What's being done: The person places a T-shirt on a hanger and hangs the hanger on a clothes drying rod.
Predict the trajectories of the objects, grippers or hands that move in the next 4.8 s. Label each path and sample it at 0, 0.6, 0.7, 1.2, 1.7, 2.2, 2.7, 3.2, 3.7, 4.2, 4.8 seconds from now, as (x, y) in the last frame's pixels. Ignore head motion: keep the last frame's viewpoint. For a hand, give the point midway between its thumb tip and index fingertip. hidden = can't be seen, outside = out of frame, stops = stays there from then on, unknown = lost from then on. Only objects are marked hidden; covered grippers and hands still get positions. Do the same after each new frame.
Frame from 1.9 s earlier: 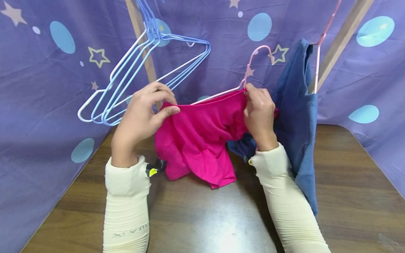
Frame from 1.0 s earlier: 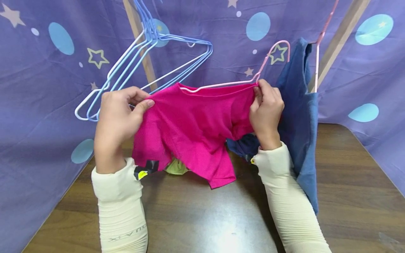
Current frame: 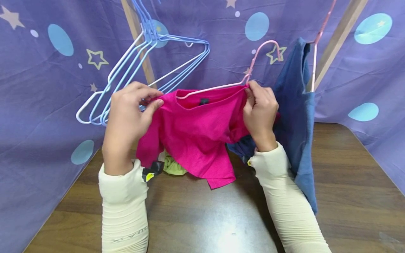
magenta T-shirt: (197, 131) (201, 136) (201, 136) (202, 139) (202, 140) (201, 143) (200, 143) (199, 142) (196, 140) (196, 138) (194, 133)
pink hanger: (246, 80) (239, 82) (238, 82) (234, 84) (228, 86) (220, 89) (217, 90) (212, 89) (197, 83) (188, 79) (179, 73)
left hand: (157, 98) (164, 101) (165, 102) (170, 106) (173, 105) (177, 105) (179, 105) (175, 102) (163, 99) (156, 98) (149, 97)
right hand: (242, 85) (237, 86) (236, 86) (232, 88) (228, 90) (221, 93) (218, 94) (215, 94) (226, 99) (239, 99) (252, 86)

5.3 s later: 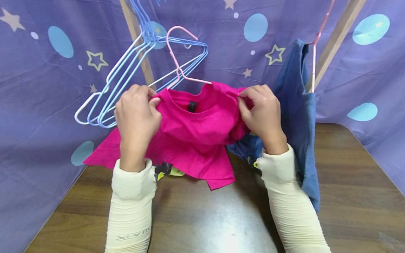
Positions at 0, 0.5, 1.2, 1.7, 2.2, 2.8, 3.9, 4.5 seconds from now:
pink hanger: (179, 73) (176, 70) (173, 68) (172, 68) (185, 73) (190, 75) (198, 79) hidden
left hand: (149, 97) (146, 94) (144, 94) (143, 94) (152, 95) (158, 97) (164, 98) unknown
right hand: (237, 95) (252, 88) (260, 87) (257, 90) (250, 83) (237, 90) (232, 94) unknown

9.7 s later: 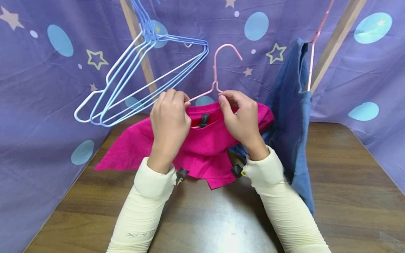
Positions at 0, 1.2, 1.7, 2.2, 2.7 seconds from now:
pink hanger: (215, 86) (214, 96) (215, 98) (214, 89) hidden
left hand: (180, 103) (185, 114) (169, 100) (123, 81) unknown

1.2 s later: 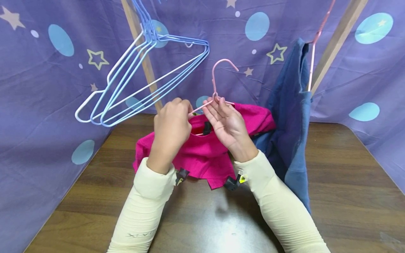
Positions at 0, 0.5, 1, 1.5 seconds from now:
left hand: (185, 114) (170, 100) (124, 81) unknown

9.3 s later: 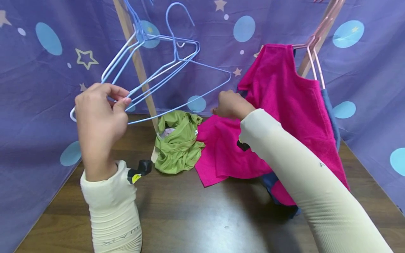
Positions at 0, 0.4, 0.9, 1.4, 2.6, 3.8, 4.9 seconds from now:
light blue hanger: (174, 81) (177, 95) (169, 101) (163, 108) (158, 115) (165, 113) (169, 105)
green garment: (178, 142) (178, 142) (178, 142) (178, 142) (187, 137) stops
left hand: (122, 96) (124, 103) (114, 108) (106, 114) (101, 118) (110, 118) (111, 112)
right hand: (214, 111) (204, 122) (194, 128) (191, 130) (218, 120) (210, 110) (211, 103)

